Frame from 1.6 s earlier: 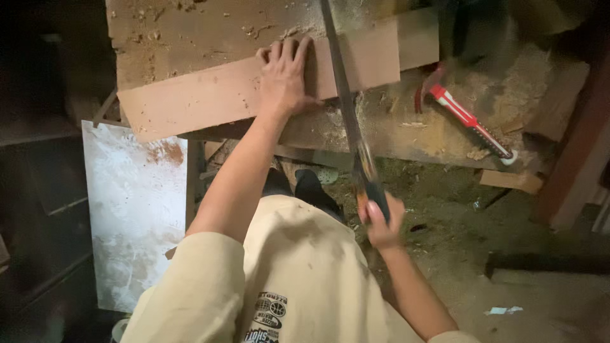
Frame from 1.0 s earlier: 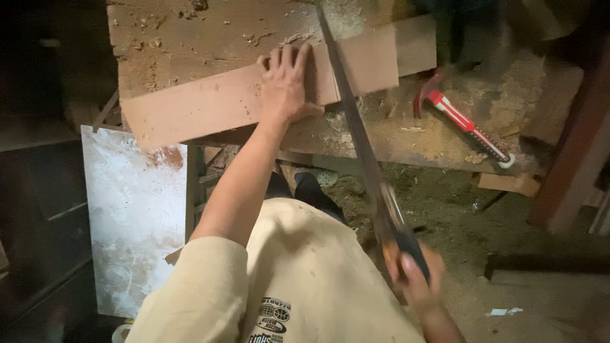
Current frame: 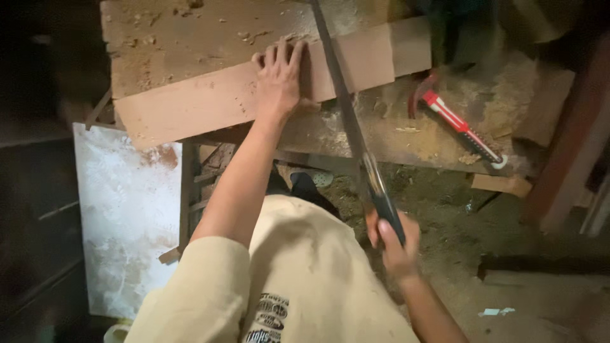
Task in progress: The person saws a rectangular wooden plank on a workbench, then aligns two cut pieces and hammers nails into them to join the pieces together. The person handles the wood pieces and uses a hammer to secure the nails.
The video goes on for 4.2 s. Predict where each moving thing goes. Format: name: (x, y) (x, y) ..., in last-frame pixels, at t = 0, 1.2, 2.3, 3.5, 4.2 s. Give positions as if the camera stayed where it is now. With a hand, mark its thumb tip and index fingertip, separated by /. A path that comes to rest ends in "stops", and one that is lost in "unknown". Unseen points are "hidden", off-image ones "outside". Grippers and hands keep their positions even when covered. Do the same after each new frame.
hand saw with black handle: (356, 143) (364, 149) (361, 128) (365, 132) (345, 134)
left hand: (312, 105)/(298, 42) (305, 80)/(308, 37) (321, 118)/(311, 42) (323, 107)/(302, 37) (318, 112)/(305, 41)
right hand: (384, 225)/(373, 224) (402, 240)/(393, 244) (385, 218)/(378, 219) (396, 220)/(385, 222) (353, 226)/(347, 225)

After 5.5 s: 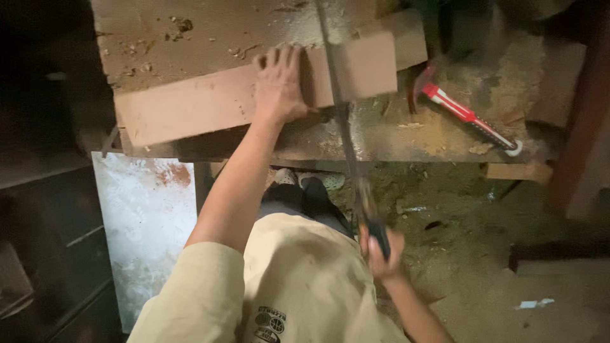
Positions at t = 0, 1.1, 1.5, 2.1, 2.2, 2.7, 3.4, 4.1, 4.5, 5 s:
hand saw with black handle: (348, 143) (354, 105) (353, 157) (353, 146) (355, 158) (355, 113) (354, 119) (351, 109) (348, 149) (353, 96)
long wooden plank: (257, 94) (265, 84) (263, 86) (261, 83) (262, 85) (259, 76) (264, 82) (263, 81) (254, 80) (261, 82)
left hand: (318, 117)/(294, 43) (318, 114)/(319, 41) (312, 105)/(315, 43) (324, 110)/(313, 37) (322, 113)/(312, 35) (307, 103)/(319, 35) (307, 98)/(312, 29) (313, 109)/(311, 33) (316, 103)/(306, 31) (319, 106)/(311, 33)
right hand: (370, 234)/(362, 235) (356, 193)/(348, 194) (355, 274)/(350, 270) (356, 248)/(350, 243) (363, 273)/(357, 271) (365, 209)/(358, 206) (367, 209)/(359, 212) (360, 197)/(351, 207) (362, 264)/(354, 260) (362, 167)/(353, 168)

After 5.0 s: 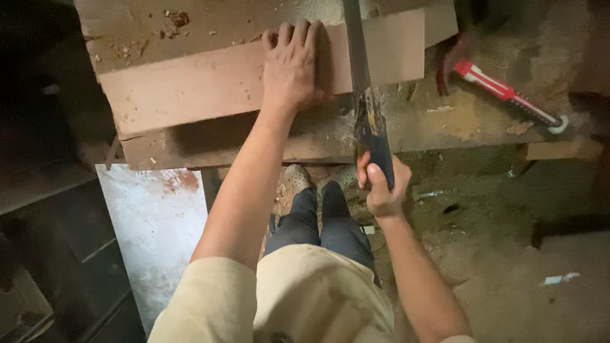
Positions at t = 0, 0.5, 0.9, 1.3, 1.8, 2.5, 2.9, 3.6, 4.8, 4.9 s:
hand saw with black handle: (363, 86) (369, 166) (362, 73) (361, 69) (353, 50) (353, 69) (363, 57) (370, 120) (363, 120) (368, 135)
long wooden plank: (262, 76) (262, 75) (265, 72) (261, 71) (263, 80) (264, 75) (266, 65) (262, 71) (251, 68) (253, 67)
left hand: (325, 97)/(313, 17) (327, 94)/(313, 19) (304, 53)/outside (332, 87)/(313, 7) (315, 25)/(296, 7) (309, 25)/(290, 14) (318, 14)/(297, 1) (307, 20)/(289, 10) (291, 17)/(278, 8) (294, 14)/(278, 1)
right hand: (376, 163)/(366, 163) (390, 292)/(384, 288) (370, 153)/(361, 155) (378, 142)/(368, 141) (391, 132)/(377, 133) (388, 164)/(378, 170) (397, 147)/(388, 158) (420, 221)/(406, 229) (415, 230)/(404, 233) (423, 251)/(411, 251)

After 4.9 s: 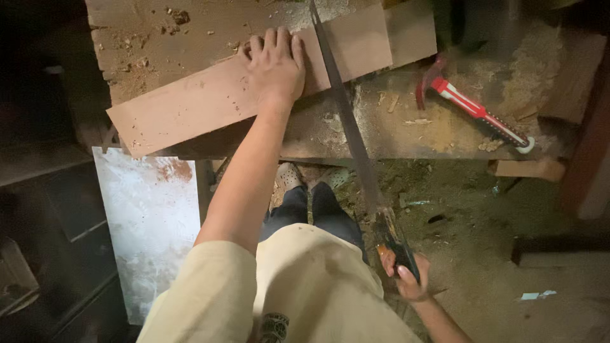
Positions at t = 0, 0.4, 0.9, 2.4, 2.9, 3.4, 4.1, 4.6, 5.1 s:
hand saw with black handle: (357, 152) (345, 97) (350, 114) (340, 104) (357, 160) (348, 127) (351, 126) (348, 103) (358, 135)
long wooden plank: (253, 83) (249, 85) (248, 85) (247, 84) (244, 82) (248, 84) (246, 80) (218, 89) (216, 86)
left hand: (294, 38)/(279, 24) (293, 40)/(282, 34) (296, 38)/(289, 33) (300, 35)/(283, 20) (294, 37)/(282, 34) (302, 39)/(288, 29) (297, 35)/(281, 17) (298, 38)/(287, 32) (300, 31)/(281, 16)
right hand: (401, 266)/(390, 265) (383, 177)/(372, 180) (385, 208)/(375, 214) (373, 182)/(362, 189) (398, 277)/(387, 282) (380, 228)/(371, 236) (387, 222)/(377, 227) (369, 175)/(358, 176) (396, 227)/(384, 226)

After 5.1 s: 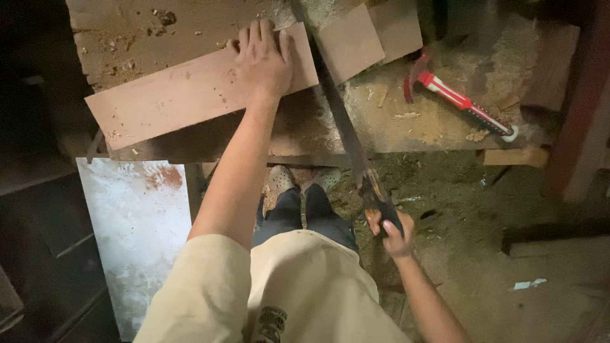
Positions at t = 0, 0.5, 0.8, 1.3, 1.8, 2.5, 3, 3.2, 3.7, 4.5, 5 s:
hand saw with black handle: (345, 129) (345, 82) (349, 56) (350, 47) (355, 22) (354, 5) (362, 5) stops
long wooden plank: (204, 88) (212, 93) (202, 81) (211, 74) (219, 41) (193, 27) outside outside outside outside outside
small square wood piece: (350, 44) (350, 44) (350, 44) (350, 44) (350, 44) (350, 44) (350, 44) outside outside outside (330, 20)
small square wood piece: (397, 30) (397, 30) (397, 30) (397, 30) (397, 30) (397, 30) (397, 30) outside (429, 3) outside (361, 36)
thick angled wooden block: hidden hidden (307, 25) hidden hidden hidden (320, 70) (325, 66) (287, 74) (276, 49) outside
left hand: (285, 31)/(265, 18) (313, 103)/(283, 23) (300, 108)/(290, 19) (302, 83)/(281, 10) (298, 88)/(279, 7) (286, 91)/(280, 14) (287, 83)/(312, 13) (288, 65)/(309, 7) (289, 102)/(281, 39) (269, 53)/(228, 46) (245, 22)/(217, 17)
right hand: (387, 220)/(376, 221) (366, 149)/(370, 147) (369, 138)/(380, 127) (370, 144)/(384, 122) (388, 145)/(385, 126) (398, 136)/(395, 117) (401, 52)/(406, 6) (399, 32)/outside (385, 38)/outside (404, 22)/outside (352, 57)/(369, 19)

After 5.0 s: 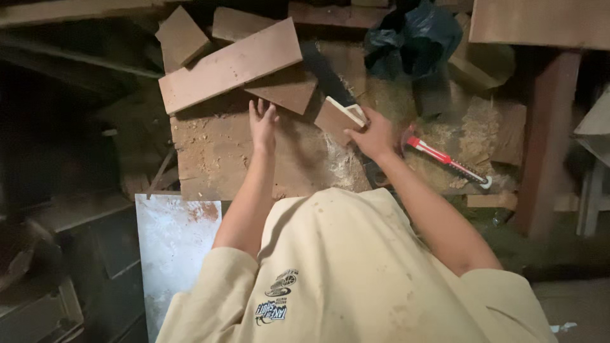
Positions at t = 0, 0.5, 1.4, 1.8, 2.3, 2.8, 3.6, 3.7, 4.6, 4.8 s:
small square wood piece: (336, 121) (315, 139) (309, 155) (308, 146) (305, 148) (286, 144) (291, 148) (293, 150) (281, 150) (282, 153)
small square wood piece: (354, 115) (328, 143) (330, 133) (351, 130) (332, 141) (324, 135) (321, 137) (321, 138) (330, 145) (334, 144)
left hand: (272, 104)/(249, 98) (329, 167)/(299, 117) (322, 177)/(300, 130) (318, 170)/(298, 121) (316, 170)/(297, 119) (301, 157)/(290, 141) (287, 150)/(286, 143) (292, 152)/(290, 143) (293, 166)/(293, 127) (292, 169)/(296, 124)
right hand: (348, 133)/(359, 109) (320, 160)/(327, 131) (342, 142)/(344, 131) (373, 140)/(364, 137) (358, 145)/(349, 143) (348, 140)/(339, 138) (344, 144)/(336, 140) (345, 144)/(337, 140) (351, 150)/(343, 147) (356, 149)/(348, 147)

